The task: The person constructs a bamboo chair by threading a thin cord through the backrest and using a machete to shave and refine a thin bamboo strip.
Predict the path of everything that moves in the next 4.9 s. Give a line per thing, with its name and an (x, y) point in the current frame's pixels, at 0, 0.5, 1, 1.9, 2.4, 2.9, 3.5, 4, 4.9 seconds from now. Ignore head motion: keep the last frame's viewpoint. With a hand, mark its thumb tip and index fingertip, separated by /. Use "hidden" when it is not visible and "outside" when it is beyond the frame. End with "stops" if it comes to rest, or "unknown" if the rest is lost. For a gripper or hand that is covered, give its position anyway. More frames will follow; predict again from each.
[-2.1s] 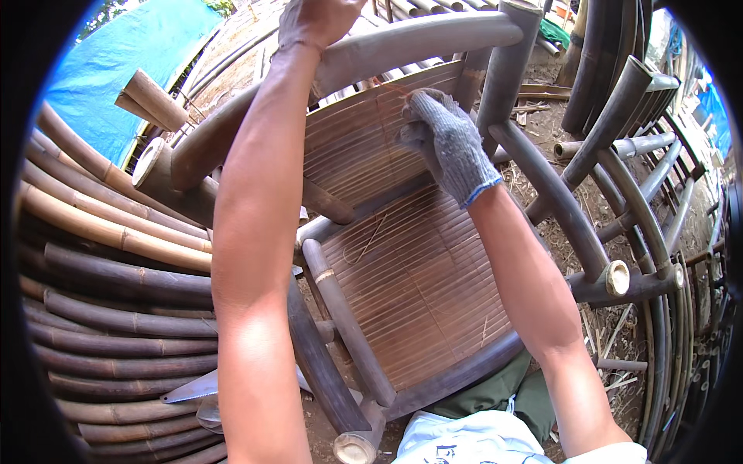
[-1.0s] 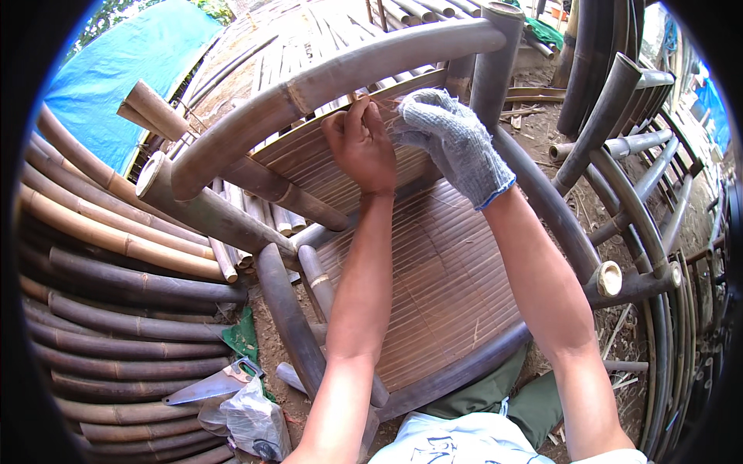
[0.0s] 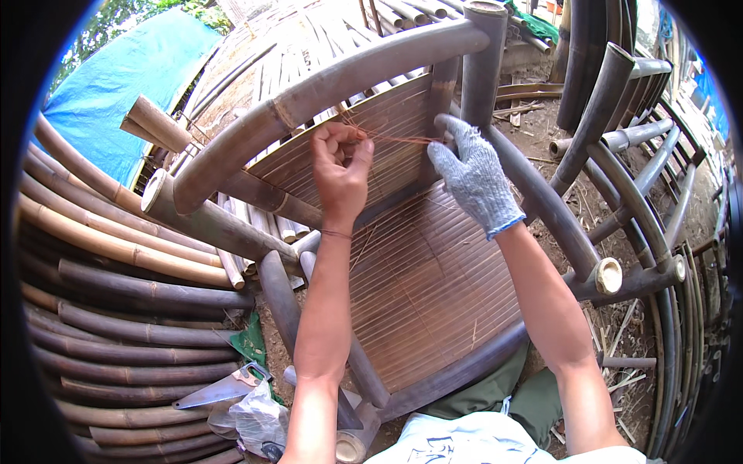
thin reddish-orange cord: (397, 139) (463, 146) (409, 184) (383, 215) (386, 142) (485, 209) (423, 205) (512, 235) (583, 245)
left hand: (367, 140)/(347, 127) (392, 146)/(381, 130) (355, 156)/(364, 150) (423, 313)/(425, 302) (362, 215)/(372, 217) (368, 222)/(348, 197) (500, 308)/(512, 316) (520, 431)/(509, 416) (597, 266)/(591, 277)
right hand: (434, 142)/(434, 123) (608, 170)/(595, 147) (543, 338)/(545, 330) (356, 128)/(363, 131) (438, 157)/(420, 154) (635, 319)/(617, 335) (658, 370)/(655, 360) (598, 348)/(601, 330) (634, 376)/(644, 368)

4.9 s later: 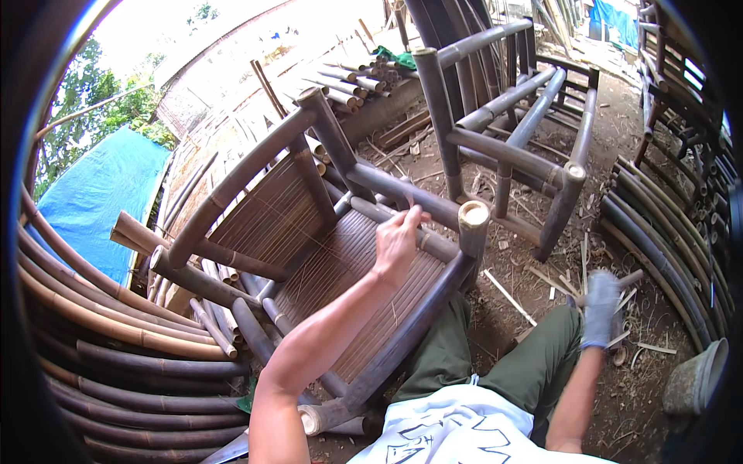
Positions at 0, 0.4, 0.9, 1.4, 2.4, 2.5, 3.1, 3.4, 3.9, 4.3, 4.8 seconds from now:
thin reddish-orange cord: (409, 202) (437, 304) (375, 264) (283, 188) (268, 194) (265, 196) (257, 198) (255, 201) (297, 189) (322, 221) (288, 193)
left hand: (429, 209)/(439, 221) (442, 306)/(444, 306) (365, 266)/(370, 258) (222, 141)/(235, 148) (262, 156)/(259, 183) (261, 156)/(259, 183) (264, 155)/(262, 183) (262, 154)/(263, 179) (262, 150)/(260, 165) (257, 153)/(254, 167) (259, 150)/(259, 171)
right hand: (593, 289)/(599, 275) (442, 297)/(436, 292) (375, 264)/(375, 272) (297, 209)/(295, 195) (267, 197)/(272, 201) (262, 199)/(266, 201) (257, 200)/(257, 206) (266, 193)/(260, 198) (333, 216)/(349, 205) (520, 299)/(522, 289) (270, 212)/(286, 194)

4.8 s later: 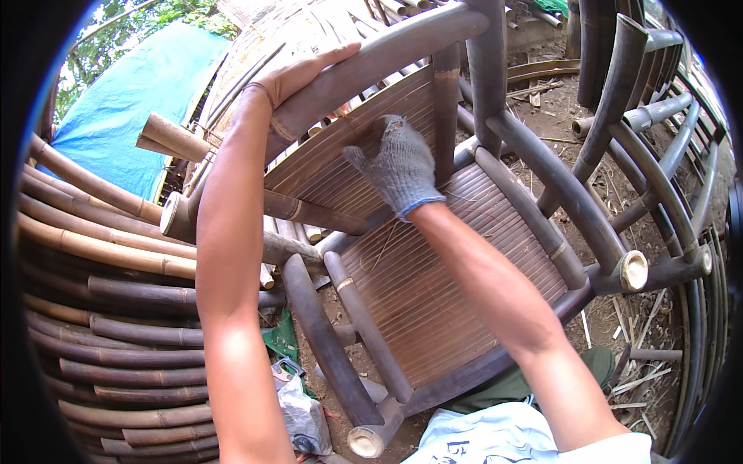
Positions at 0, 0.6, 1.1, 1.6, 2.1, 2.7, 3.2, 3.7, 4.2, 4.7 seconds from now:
thin reddish-orange cord: (389, 125) (407, 114) hidden hidden hidden hidden hidden (376, 114) (458, 237) (509, 337)
left hand: (356, 47)/(345, 79) (337, 176)/(309, 137) (325, 145)/(314, 131) (317, 155)/(310, 142) (316, 141)/(309, 137) (338, 130)/(329, 123) (337, 128)/(329, 120) (339, 125)/(331, 125) (335, 130)/(322, 129) (300, 142)/(277, 122)
right hand: (355, 150)/(383, 124) (478, 59)/(454, 86) (382, 117)/(384, 102) (379, 112)/(382, 103) (377, 105)/(373, 90) (377, 111)/(370, 95) (423, 155)/(433, 155) (415, 97)/(410, 104) (399, 169)/(401, 162) (612, 402)/(622, 389)

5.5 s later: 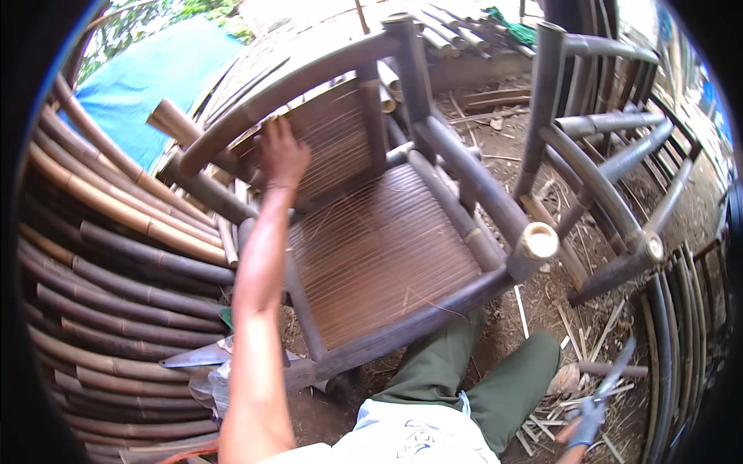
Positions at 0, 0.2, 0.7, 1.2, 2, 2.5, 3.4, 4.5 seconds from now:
thin reddish-orange cord: (412, 292) (412, 292) (338, 207) (317, 202) (366, 257) (366, 257) hidden hidden
machete: (613, 377) (654, 300) (293, 159) (286, 141) (296, 153) (614, 314) (585, 356) (546, 429)
left hand: (297, 138)/(278, 109) (317, 132)/(292, 104) (304, 143)/(296, 133) (263, 125)/(286, 135) (264, 145)/(280, 143) (297, 133)/(281, 108) (552, 383)/(558, 373) (616, 344)/(625, 335)
right hand: (580, 401)/(587, 398) (622, 350)/(644, 327) (322, 189)/(343, 174) (299, 181)/(327, 162) (330, 183)/(342, 164) (564, 377)/(578, 364) (605, 356)/(602, 365) (516, 439)/(532, 438)

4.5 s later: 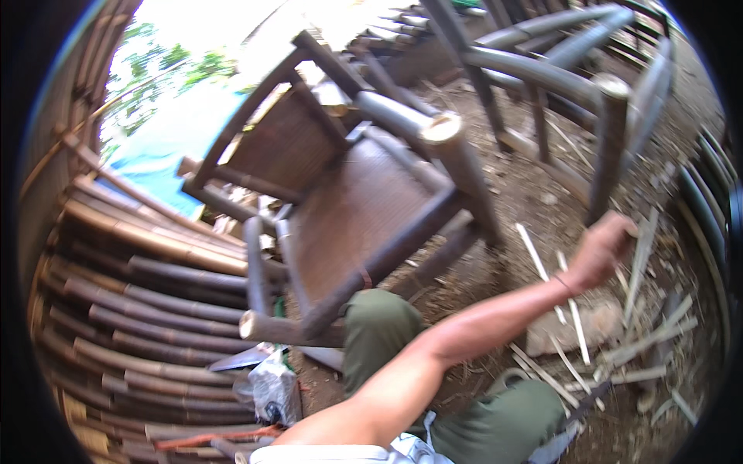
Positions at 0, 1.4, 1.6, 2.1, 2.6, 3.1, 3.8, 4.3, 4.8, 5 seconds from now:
machete: (590, 400) (617, 298) (620, 296) (608, 310) (681, 304) (615, 317) (549, 304) (610, 272) (576, 299) (571, 300)
thin flat bamboo strip: hidden (604, 274) (606, 274) (607, 274) (609, 274) (539, 295) (581, 277) (567, 308) (605, 273) (604, 269)
left hand: (629, 249)/(634, 231) (613, 280)/(621, 266) (614, 280)/(621, 268) (677, 268)/(669, 245) (654, 254)/(661, 206) (509, 306)/(499, 309) (531, 329)/(537, 318) (500, 359)/(512, 343) (569, 311)/(576, 315) (568, 311)/(575, 317)
right hand: (553, 419)/(575, 415) (575, 387)/(587, 367) (583, 381)/(591, 364) (593, 357)/(596, 345) (671, 334)/(678, 337) (604, 352)/(619, 341) (554, 335)/(571, 335) (603, 318)/(609, 329) (582, 338)/(593, 342) (574, 334)/(589, 337)

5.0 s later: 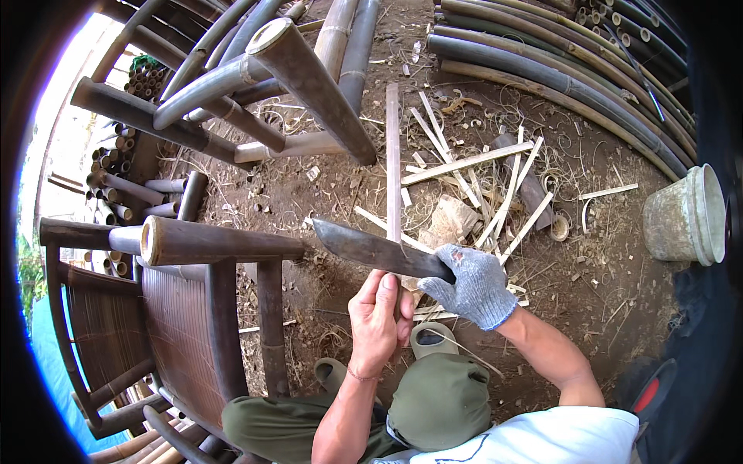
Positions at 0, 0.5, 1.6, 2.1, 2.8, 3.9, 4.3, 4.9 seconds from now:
machete: (389, 255) (425, 176) (394, 226) (391, 256) (402, 230) (476, 245) (495, 249) (425, 221)
thin flat bamboo strip: (394, 203) (401, 269) (402, 266) (383, 259) (400, 269) (293, 263) (374, 261) (391, 284)
left hand: (389, 276)/(405, 269) (381, 351)/(386, 323) (380, 313)/(400, 291) (380, 310)/(394, 291) (392, 343)/(396, 323) (296, 272)/(301, 252) (367, 250)/(378, 262) (404, 274)/(400, 280)
right hand: (419, 282)/(442, 264) (445, 208)/(463, 208) (425, 259)/(449, 247) (422, 285)/(443, 269) (435, 254)/(457, 238) (482, 346)/(482, 335) (492, 305)/(500, 286) (443, 264)/(454, 254)

